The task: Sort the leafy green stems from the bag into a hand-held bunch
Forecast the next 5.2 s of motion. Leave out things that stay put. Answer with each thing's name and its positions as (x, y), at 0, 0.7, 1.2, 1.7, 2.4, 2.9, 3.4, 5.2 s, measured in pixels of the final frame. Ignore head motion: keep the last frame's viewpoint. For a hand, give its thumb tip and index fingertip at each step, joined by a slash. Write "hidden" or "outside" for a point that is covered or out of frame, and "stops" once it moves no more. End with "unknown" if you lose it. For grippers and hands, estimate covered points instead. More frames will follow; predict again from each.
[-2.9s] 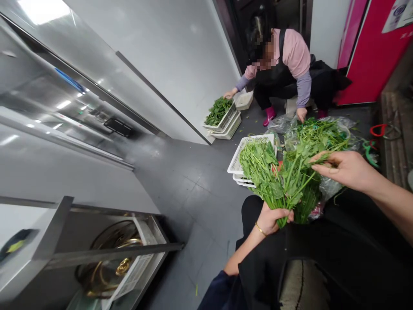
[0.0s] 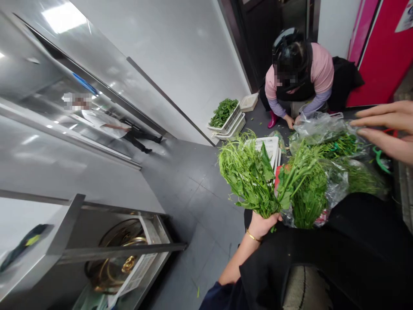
bunch of leafy green stems: (263, 181) (268, 180) (270, 179) (264, 181) (267, 188) (270, 185) (268, 186) (243, 189)
left hand: (282, 215)/(280, 221) (284, 219)/(283, 223) (284, 217)/(281, 222) (281, 217)/(279, 224) (273, 217)/(277, 216) (274, 220)/(280, 207) (274, 222)/(282, 210) (251, 219)/(257, 214)

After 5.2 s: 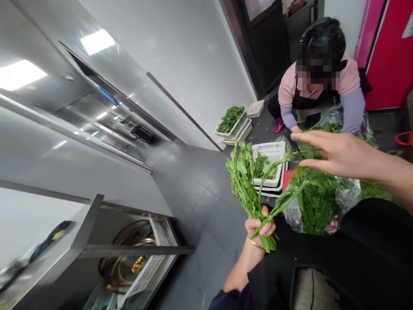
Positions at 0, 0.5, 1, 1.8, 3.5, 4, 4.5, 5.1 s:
bunch of leafy green stems: (250, 191) (257, 195) (246, 189) (264, 188) (272, 187) (273, 184) (281, 190) (280, 189)
left hand: (259, 221)/(265, 216) (263, 221)/(269, 214) (250, 215)/(252, 207) (286, 224)/(288, 216) (290, 225)/(289, 231) (294, 229)/(293, 233) (300, 223)/(299, 219) (303, 230)/(300, 225)

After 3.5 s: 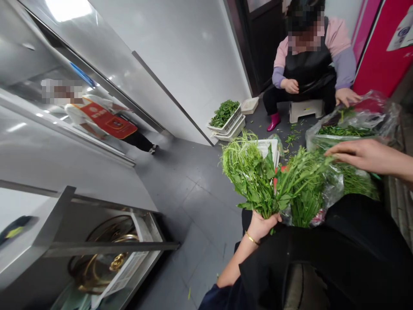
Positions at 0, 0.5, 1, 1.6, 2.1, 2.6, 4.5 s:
bunch of leafy green stems: (265, 181) (266, 178) (274, 184) (273, 183) (274, 181) (274, 182) (278, 181)
left hand: (280, 218)/(279, 223) (284, 221)/(283, 224) (290, 215)/(289, 212) (293, 221)/(290, 217) (292, 220)/(291, 219) (286, 214)/(287, 208) (287, 217)/(287, 215)
right hand: (331, 158)/(324, 156) (312, 148)/(323, 152) (313, 170)/(308, 165) (283, 184)/(287, 179) (283, 179)/(288, 180) (295, 178)/(299, 181) (326, 180)/(317, 167)

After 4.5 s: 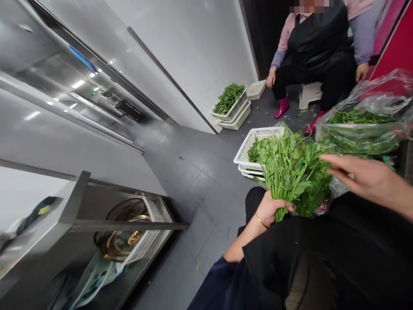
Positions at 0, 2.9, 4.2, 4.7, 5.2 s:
bunch of leafy green stems: (284, 171) (285, 172) (283, 162) (257, 166) (248, 171)
left hand: (291, 206)/(291, 204) (300, 207)/(296, 203) (293, 205)/(285, 206) (271, 209)/(268, 210) (266, 205)/(263, 205)
right hand: (337, 171)/(328, 156) (312, 183)/(309, 179) (291, 194)/(291, 196) unknown

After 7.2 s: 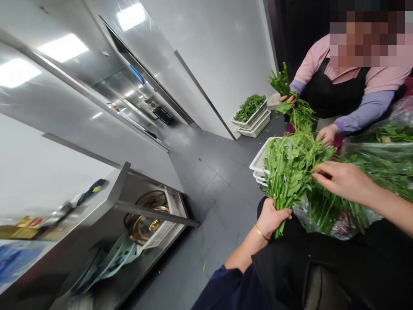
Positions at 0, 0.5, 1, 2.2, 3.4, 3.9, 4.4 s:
bunch of leafy green stems: (287, 175) (292, 176) (295, 176) (307, 176) (302, 183) (301, 179) (293, 177)
left hand: (293, 213)/(289, 218) (293, 214)/(289, 215) (300, 214)/(296, 215) (302, 217)/(299, 218) (308, 225)/(303, 226) (305, 220)/(299, 223) (302, 215)/(298, 215)

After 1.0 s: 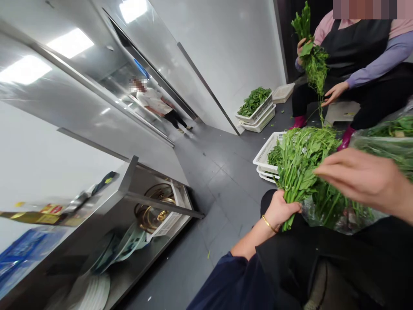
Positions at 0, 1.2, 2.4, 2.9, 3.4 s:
bunch of leafy green stems: (300, 170) (312, 170) (307, 177) (306, 173) (298, 171)
left hand: (304, 208)/(299, 208) (305, 210)/(302, 211) (312, 218)/(306, 219) (308, 213)/(302, 215) (305, 208)/(301, 209)

